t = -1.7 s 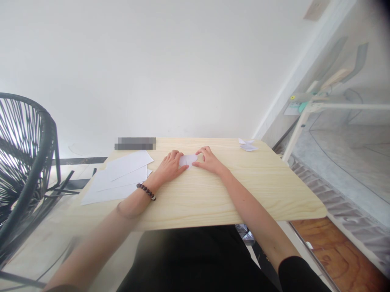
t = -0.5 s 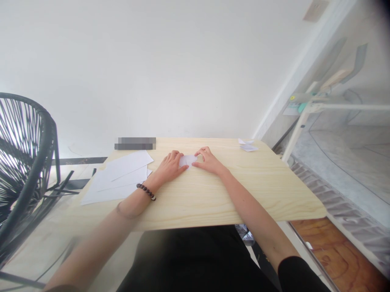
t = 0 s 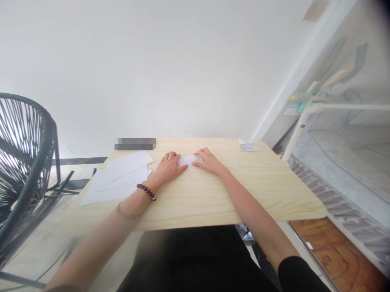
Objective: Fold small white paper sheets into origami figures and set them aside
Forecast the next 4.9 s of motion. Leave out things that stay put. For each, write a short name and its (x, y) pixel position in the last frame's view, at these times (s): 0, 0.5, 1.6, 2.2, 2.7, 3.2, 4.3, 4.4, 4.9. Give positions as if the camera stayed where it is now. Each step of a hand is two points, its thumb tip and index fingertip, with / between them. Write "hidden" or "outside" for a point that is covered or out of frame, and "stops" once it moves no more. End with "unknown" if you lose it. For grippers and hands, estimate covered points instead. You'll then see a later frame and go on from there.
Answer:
left hand: (187, 166)/(183, 158) (187, 166)/(183, 156) (187, 166)/(185, 156) (187, 166)/(185, 156) (187, 167)/(185, 157) (187, 165)/(179, 158) (183, 161)/(179, 147) (184, 159)/(181, 151) (184, 160)/(185, 158)
right hand: (194, 164)/(194, 155) (194, 164)/(193, 156) (194, 165)/(195, 156) (194, 164)/(195, 157) (193, 163)/(195, 157) (193, 163)/(194, 156) (194, 163)/(194, 159) (195, 160)/(194, 160) (196, 154)/(194, 159)

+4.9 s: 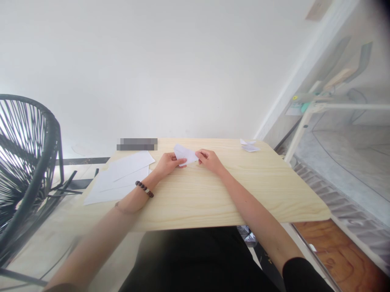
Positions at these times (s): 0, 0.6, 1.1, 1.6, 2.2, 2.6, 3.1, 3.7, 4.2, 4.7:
left hand: (186, 161)/(187, 158) (185, 157)/(187, 156) (186, 158)/(188, 156) (187, 160)/(187, 158) (184, 156)/(185, 160) (184, 156)/(185, 159) (187, 161)/(185, 167) (185, 160)/(184, 166) (186, 159)/(187, 161) (184, 158)/(187, 159)
right hand: (198, 154)/(196, 159) (201, 155)/(196, 157) (200, 155)/(198, 158) (197, 157)/(199, 155) (196, 156)/(192, 154) (194, 158)/(189, 153) (191, 160)/(192, 158) (191, 158)/(186, 154) (191, 157)/(191, 151) (193, 158)/(186, 155)

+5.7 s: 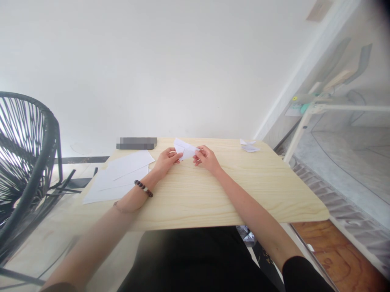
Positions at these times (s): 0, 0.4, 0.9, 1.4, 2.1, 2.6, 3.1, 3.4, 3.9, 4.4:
folded white origami paper: (185, 150) (186, 154) (189, 158) stops
left hand: (182, 154)/(181, 152) (181, 154)/(177, 147) (183, 157)/(182, 154) (186, 161)/(186, 158) stops

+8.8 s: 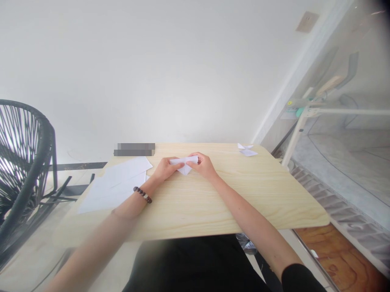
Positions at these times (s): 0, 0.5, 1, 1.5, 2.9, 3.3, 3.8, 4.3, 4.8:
right hand: (188, 163)/(189, 158) (188, 164)/(189, 158) (188, 165)/(189, 159) (191, 161)/(192, 157) (194, 160)/(192, 161) (194, 160)/(192, 161) (195, 159)/(195, 163) (196, 158)/(196, 162) (195, 162)/(194, 160)

